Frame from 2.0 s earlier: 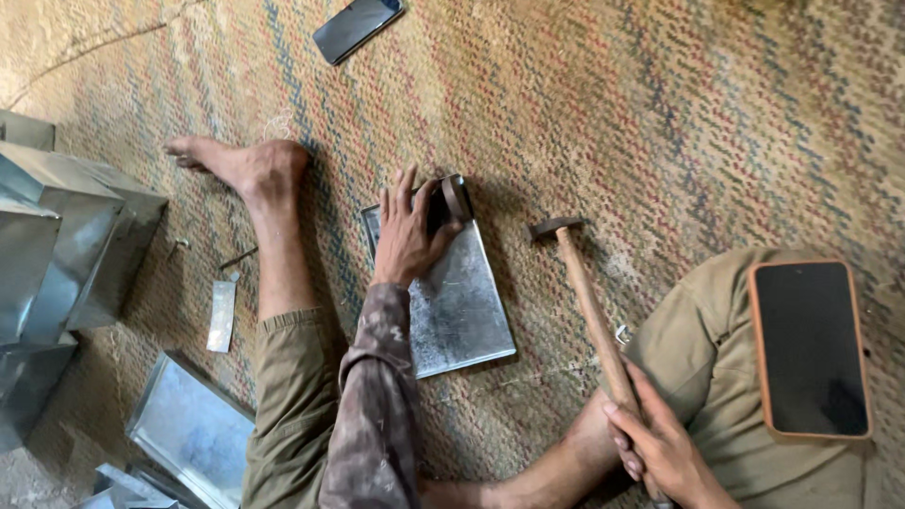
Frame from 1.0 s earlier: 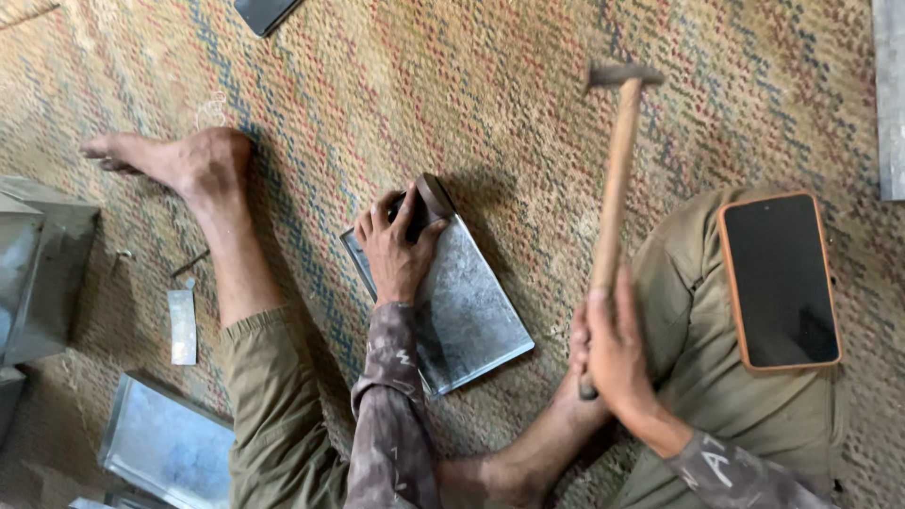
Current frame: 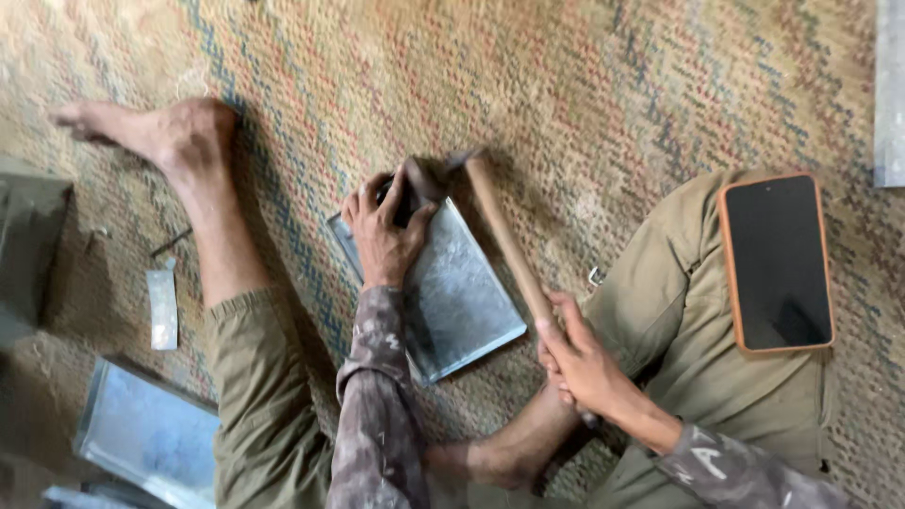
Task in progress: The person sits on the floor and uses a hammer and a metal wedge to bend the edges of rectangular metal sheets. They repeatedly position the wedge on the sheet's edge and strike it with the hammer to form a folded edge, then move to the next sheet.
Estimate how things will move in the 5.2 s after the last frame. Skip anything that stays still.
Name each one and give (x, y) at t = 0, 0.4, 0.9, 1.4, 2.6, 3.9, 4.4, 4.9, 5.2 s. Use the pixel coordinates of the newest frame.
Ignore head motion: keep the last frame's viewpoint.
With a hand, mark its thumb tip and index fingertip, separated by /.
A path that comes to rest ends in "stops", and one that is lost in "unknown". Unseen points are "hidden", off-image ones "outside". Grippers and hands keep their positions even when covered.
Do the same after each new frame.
wooden-handled hammer: (520, 269) (549, 254) (528, 284) (566, 273) (542, 264) (563, 316) (558, 318) (575, 304) (588, 320)
dark metal wedge: (414, 191) (419, 193) (419, 202) (432, 230) (422, 189) (451, 237) (465, 265) (462, 231) (465, 238)
left hand: (434, 209)/(402, 170) (437, 214)/(406, 175) (435, 221)/(407, 181) (448, 250)/(417, 211) (439, 208)/(411, 173) (466, 258)/(446, 221) (509, 326)/(456, 251) (501, 275)/(457, 221) (494, 277)/(459, 231)
right hand: (554, 315)/(555, 292) (570, 307)/(567, 285) (561, 335)/(561, 314) (569, 345)/(567, 315) (572, 318)/(565, 288) (589, 370)/(578, 337) (588, 365)/(575, 329) (592, 351)/(582, 315) (609, 364)/(598, 326)

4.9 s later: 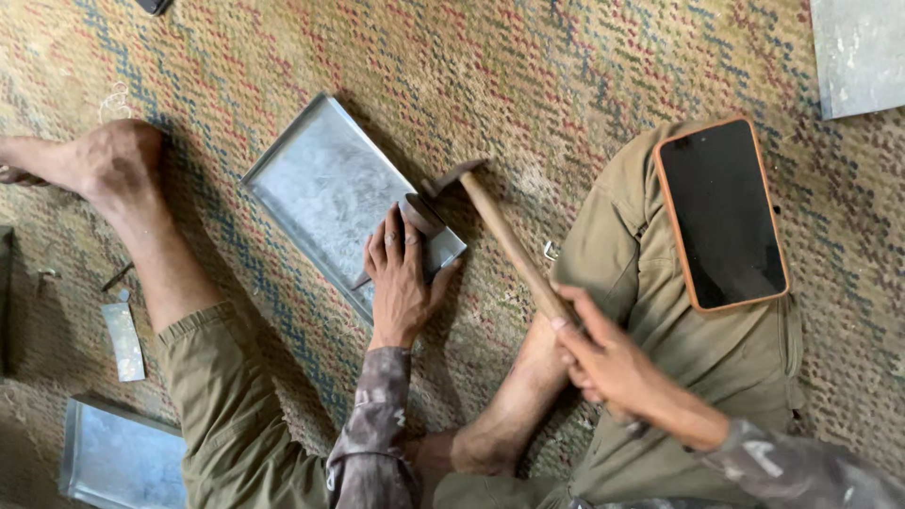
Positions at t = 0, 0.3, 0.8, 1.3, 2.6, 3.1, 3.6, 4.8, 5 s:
wooden-handled hammer: (534, 280) (550, 295) (570, 313) (571, 315) (544, 257) (523, 259) (508, 245) (533, 174) (530, 173)
dark metal wedge: (414, 222) (419, 228) (433, 244) (433, 245) (402, 221) (390, 196) (374, 184) (448, 305) (436, 306)
left hand: (461, 261)/(408, 212) (455, 264)/(412, 222) (451, 267)/(424, 235) (451, 267)/(428, 236) (427, 231)/(397, 203) (415, 208)/(382, 176) (402, 193)/(368, 163) (462, 325)/(422, 282) (423, 316)/(405, 280)
right hand: (556, 326)/(544, 291) (573, 336)/(561, 299) (597, 363)/(589, 324) (596, 366)/(589, 332) (560, 326)/(552, 291) (543, 294)/(538, 264) (531, 278)/(526, 254) (546, 208)/(543, 189) (544, 208)/(541, 185)

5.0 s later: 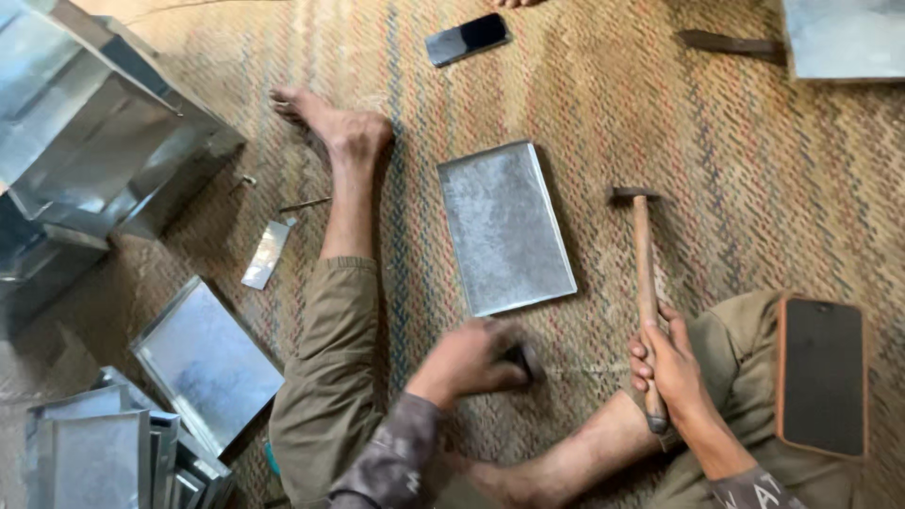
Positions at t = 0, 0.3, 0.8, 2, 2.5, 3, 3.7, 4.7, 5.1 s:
wooden-handled hammer: (646, 294) (645, 294) (646, 300) (636, 307) (633, 312) (615, 315) (606, 282) (592, 308) (602, 329)
dark metal wedge: (518, 362) (506, 372) (506, 372) (499, 315) (508, 236) (509, 233) (514, 230) (509, 231) (513, 251)
rectangular sheet-metal tray: (506, 229) (506, 230) (471, 272) (485, 277) stops
left hand: (507, 363)/(505, 328) (450, 283)/(467, 268) (521, 318)/(510, 313) (502, 337)/(489, 290) (523, 259)/(509, 221) (527, 256)/(513, 221) (494, 184)/(473, 147) (492, 171)/(474, 135) (500, 208)/(486, 172)
right hand: (648, 326)/(649, 308) (647, 326)/(647, 309) (648, 329)/(648, 313) (633, 338)/(641, 319) (630, 350)/(638, 330) (616, 359)/(626, 326) (609, 330)/(613, 307) (603, 350)/(601, 331) (619, 370)/(617, 345)

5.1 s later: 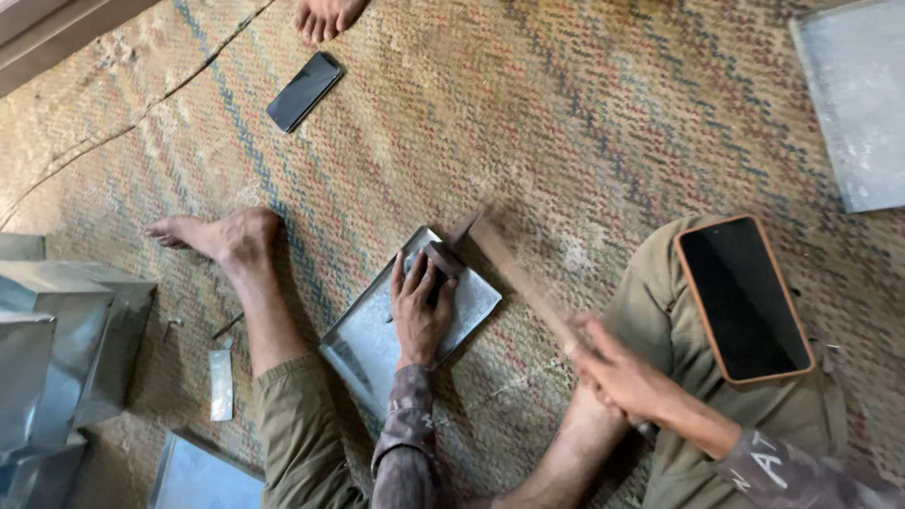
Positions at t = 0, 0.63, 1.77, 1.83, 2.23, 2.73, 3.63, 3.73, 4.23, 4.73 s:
wooden-handled hammer: (546, 308) (578, 315) (593, 366) (589, 370) (594, 381) (593, 348) (599, 337) (598, 339) (597, 343) (595, 347)
dark metal wedge: (438, 267) (448, 280) (463, 308) (463, 308) (465, 308) (464, 303) (449, 271) (449, 271) (449, 271) (429, 263)
rectangular sheet-metal tray: (410, 321) (410, 321) (410, 321) (410, 321) (410, 321) (410, 321) (451, 340) (453, 339) (465, 351) (465, 351)
left hand: (395, 242)/(366, 215) (378, 235)/(346, 211) (480, 326)/(461, 298) (483, 327)/(463, 300) (484, 327)/(463, 298) (436, 301)/(419, 283) (404, 373)/(403, 371) (411, 372)/(406, 373) (429, 328)/(389, 324) (442, 231)/(387, 229)
right hand: (576, 343)/(567, 316) (598, 361)/(593, 336) (620, 412)/(612, 384) (619, 415)/(611, 385) (621, 419)/(614, 389) (615, 401)/(611, 371) (617, 385)/(612, 353) (615, 386)/(610, 354) (610, 394)/(609, 360) (610, 410)/(610, 368)

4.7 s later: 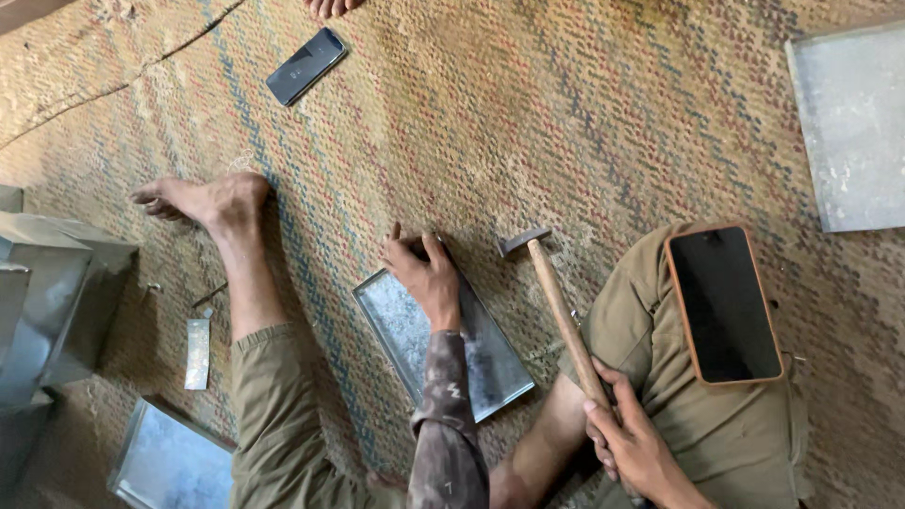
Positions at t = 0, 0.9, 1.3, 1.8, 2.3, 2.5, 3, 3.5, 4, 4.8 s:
wooden-handled hammer: (575, 345) (573, 345) (541, 301) (558, 279) (527, 284) (520, 297) (517, 299) (521, 300) (532, 321) (562, 308)
dark metal wedge: (420, 250) (430, 262) (426, 263) (417, 264) (410, 267) (413, 268) (417, 264) (419, 264) (418, 264) (439, 280)
left hand: (436, 218)/(381, 212) (244, 221)/(178, 214) (237, 202)/(165, 200) (234, 213)/(167, 200) (249, 220)/(192, 204) (261, 219)/(208, 203) (444, 269)/(404, 237) (443, 271)/(405, 237) (443, 266)/(405, 231) (462, 291)/(425, 257)
right hand: (585, 406)/(588, 366) (588, 410)/(590, 371) (567, 342)/(569, 307) (565, 340)/(567, 317) (543, 336)/(536, 314) (543, 336)/(534, 314) (546, 343)/(536, 316) (552, 343)/(544, 320) (560, 358)/(554, 331) (588, 369)/(582, 338)

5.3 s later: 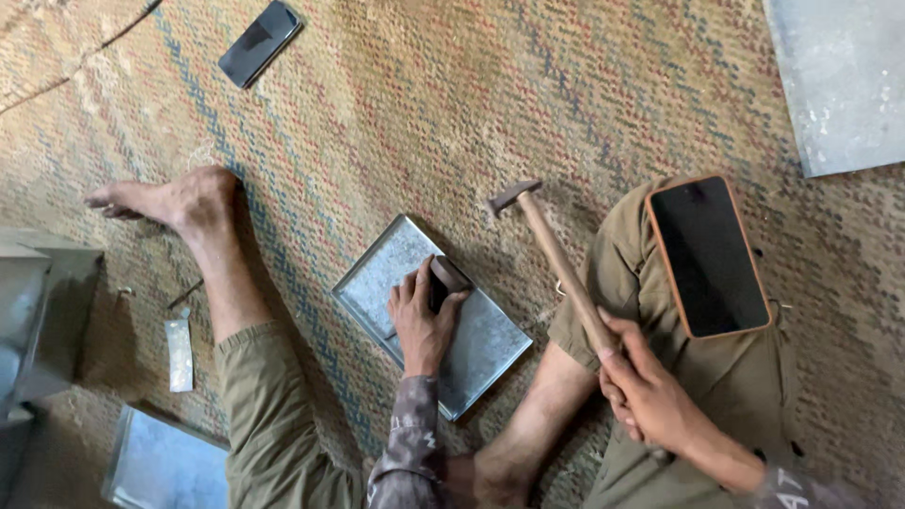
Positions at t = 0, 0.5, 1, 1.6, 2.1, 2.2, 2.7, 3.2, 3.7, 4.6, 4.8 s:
wooden-handled hammer: (580, 300) (567, 351) (569, 357) (559, 267) (557, 307) (583, 278) (574, 318) (578, 328) (580, 353) (565, 357) (567, 350)
dark metal wedge: (443, 281) (444, 285) (446, 286) (424, 251) (434, 266) (433, 267) (440, 272) (447, 289) (452, 294) stops
left hand: (461, 291)/(424, 255) (470, 298)/(428, 257) (517, 373)/(439, 292) (484, 318)/(419, 252) (479, 315)/(439, 270) (479, 314)/(440, 269) (475, 315)/(447, 280) (471, 316)/(457, 291) (464, 326)/(460, 300) (474, 318)/(463, 301) (482, 310)/(441, 283)
right hand: (589, 363)/(578, 333) (591, 400)/(583, 376) (597, 407)/(584, 372) (569, 340)/(565, 308) (584, 358)/(578, 328) (592, 354)/(588, 326) (595, 373)/(589, 339) (599, 381)/(591, 351) (607, 405)/(600, 365) (598, 408)/(587, 369) (599, 406)/(589, 369)

